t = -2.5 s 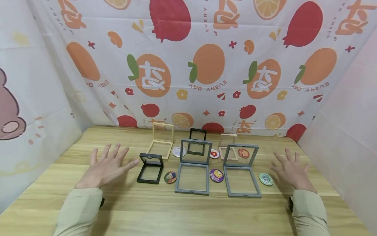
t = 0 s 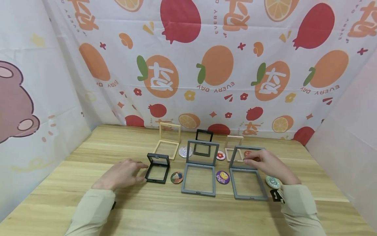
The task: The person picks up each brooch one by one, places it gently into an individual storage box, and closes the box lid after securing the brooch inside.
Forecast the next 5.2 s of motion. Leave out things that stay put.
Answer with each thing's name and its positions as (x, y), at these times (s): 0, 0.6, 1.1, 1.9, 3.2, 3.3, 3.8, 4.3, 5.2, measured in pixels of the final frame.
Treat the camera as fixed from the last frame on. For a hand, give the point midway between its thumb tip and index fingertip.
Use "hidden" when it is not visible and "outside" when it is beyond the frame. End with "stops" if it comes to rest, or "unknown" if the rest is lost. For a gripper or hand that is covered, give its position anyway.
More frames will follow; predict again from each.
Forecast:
right hand: (234, 163) (220, 165) (207, 166) (195, 167) (184, 171) (182, 172) (177, 174) (171, 175) (166, 181)

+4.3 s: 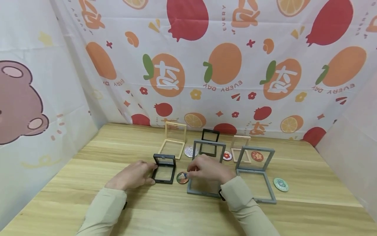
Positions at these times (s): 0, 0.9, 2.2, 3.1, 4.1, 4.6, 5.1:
round orange, green and navy brooch: (183, 178) (183, 178) (182, 176) (181, 176) (178, 174) (175, 175) (174, 173)
right hand: (177, 176) (172, 181) (170, 181) (170, 181) (167, 179) (164, 179) (161, 176)

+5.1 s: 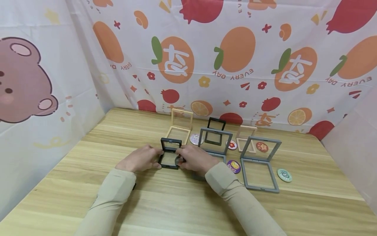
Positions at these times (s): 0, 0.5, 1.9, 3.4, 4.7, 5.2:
round orange, green and navy brooch: (180, 161) (178, 160) (172, 160) (170, 160) stops

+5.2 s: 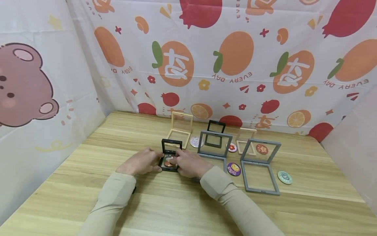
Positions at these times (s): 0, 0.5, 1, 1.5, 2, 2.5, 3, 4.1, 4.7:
left hand: (153, 166) (147, 151) (144, 141) (149, 140) (153, 142) (155, 146) (155, 146) (155, 150) (155, 152)
right hand: (163, 166) (168, 162) (170, 152) (170, 152) (168, 143) (166, 149) (166, 152) (166, 157) (164, 159)

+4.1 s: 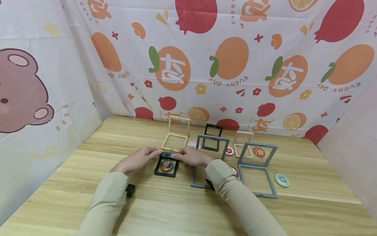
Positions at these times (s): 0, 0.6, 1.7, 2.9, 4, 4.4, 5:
left hand: (152, 154) (152, 156) (151, 160) (150, 164) stops
right hand: (163, 161) (162, 163) (162, 166) (161, 165) (162, 170) stops

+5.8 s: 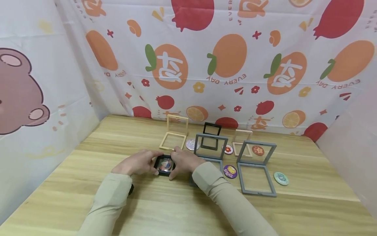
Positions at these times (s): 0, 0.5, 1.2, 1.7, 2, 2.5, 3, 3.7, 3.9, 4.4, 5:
left hand: (151, 165) (159, 157) (178, 160) (180, 163) (182, 164) (184, 167) (184, 169) (183, 172) (183, 172) (183, 173) (184, 175)
right hand: (160, 171) (174, 160) (212, 162) (218, 163) (219, 163) (220, 164) (221, 165) (220, 167) (220, 168) (219, 170) (219, 171)

